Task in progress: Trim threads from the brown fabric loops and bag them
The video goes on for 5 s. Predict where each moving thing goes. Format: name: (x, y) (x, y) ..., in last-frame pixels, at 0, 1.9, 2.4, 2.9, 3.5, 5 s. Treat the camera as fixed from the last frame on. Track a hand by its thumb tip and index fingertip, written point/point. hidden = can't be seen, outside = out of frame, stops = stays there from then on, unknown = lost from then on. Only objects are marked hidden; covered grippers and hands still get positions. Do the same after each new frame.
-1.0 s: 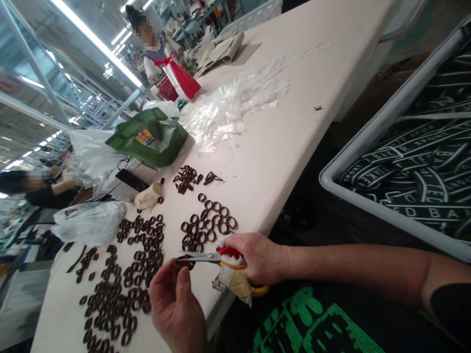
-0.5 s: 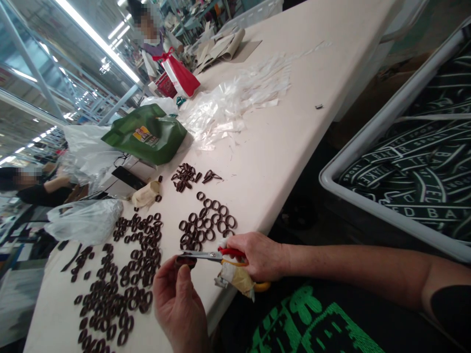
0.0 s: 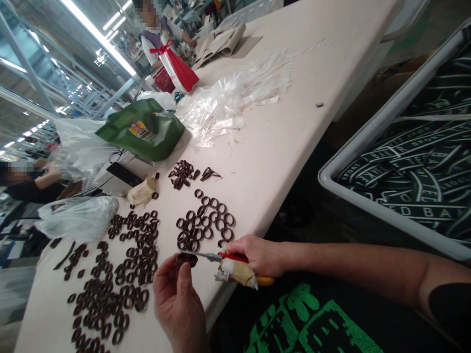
red and yellow handled scissors: (230, 262) hidden (264, 150) (252, 179) (223, 246) (252, 130)
brown fabric loop: hidden (168, 260) (170, 260) (175, 255) (201, 259) hidden
left hand: (183, 263)/(174, 259) (162, 284)/(154, 278) (171, 261)/(166, 258) (172, 261)/(162, 254) (201, 264)/(175, 243) (150, 280)/(145, 268)

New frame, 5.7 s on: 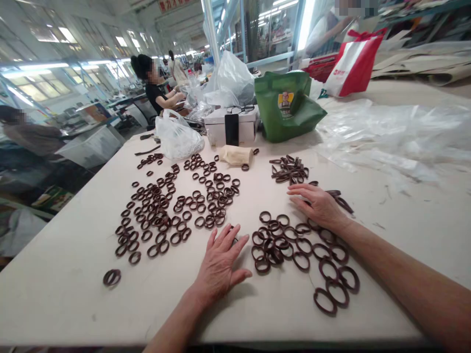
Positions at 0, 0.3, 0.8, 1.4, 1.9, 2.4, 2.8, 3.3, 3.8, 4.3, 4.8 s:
left hand: (249, 271)/(244, 236) (196, 245)/(193, 226) (220, 238)/(215, 216) (238, 231)/(241, 211) (227, 216)/(231, 201) (228, 210)/(230, 199) (230, 215)/(229, 200) (316, 275)/(302, 230) (213, 227)/(204, 211) (189, 209)/(185, 203) (191, 194)/(191, 193)
right hand: (293, 197)/(288, 195) (304, 194)/(298, 193) (307, 193)/(301, 191) stops

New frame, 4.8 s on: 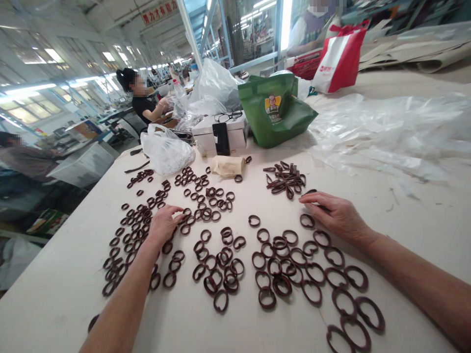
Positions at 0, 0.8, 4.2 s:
left hand: (183, 214)/(183, 212) (231, 206)/(228, 192) (159, 185)/(160, 187)
right hand: (308, 205)/(300, 202) (310, 204)/(301, 203) (309, 199)/(307, 197)

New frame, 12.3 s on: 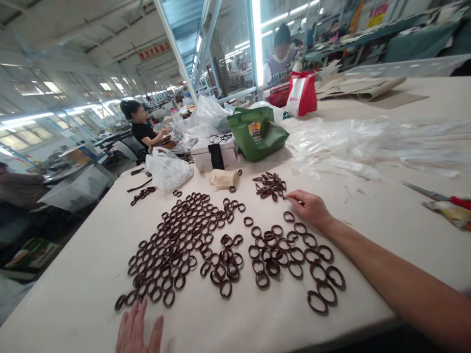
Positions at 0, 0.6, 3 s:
left hand: (158, 322)/(141, 301) (195, 247)/(189, 232) (144, 202)/(149, 204)

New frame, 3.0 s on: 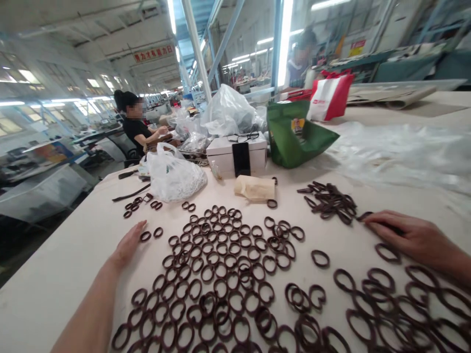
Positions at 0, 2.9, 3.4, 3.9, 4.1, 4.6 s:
small bunch of brown fabric loops: (135, 205) (135, 205) (135, 202) (139, 225) (138, 245) (138, 245)
right hand: (372, 224)/(364, 222) (203, 177)/(203, 188) (198, 196)/(199, 201) stops

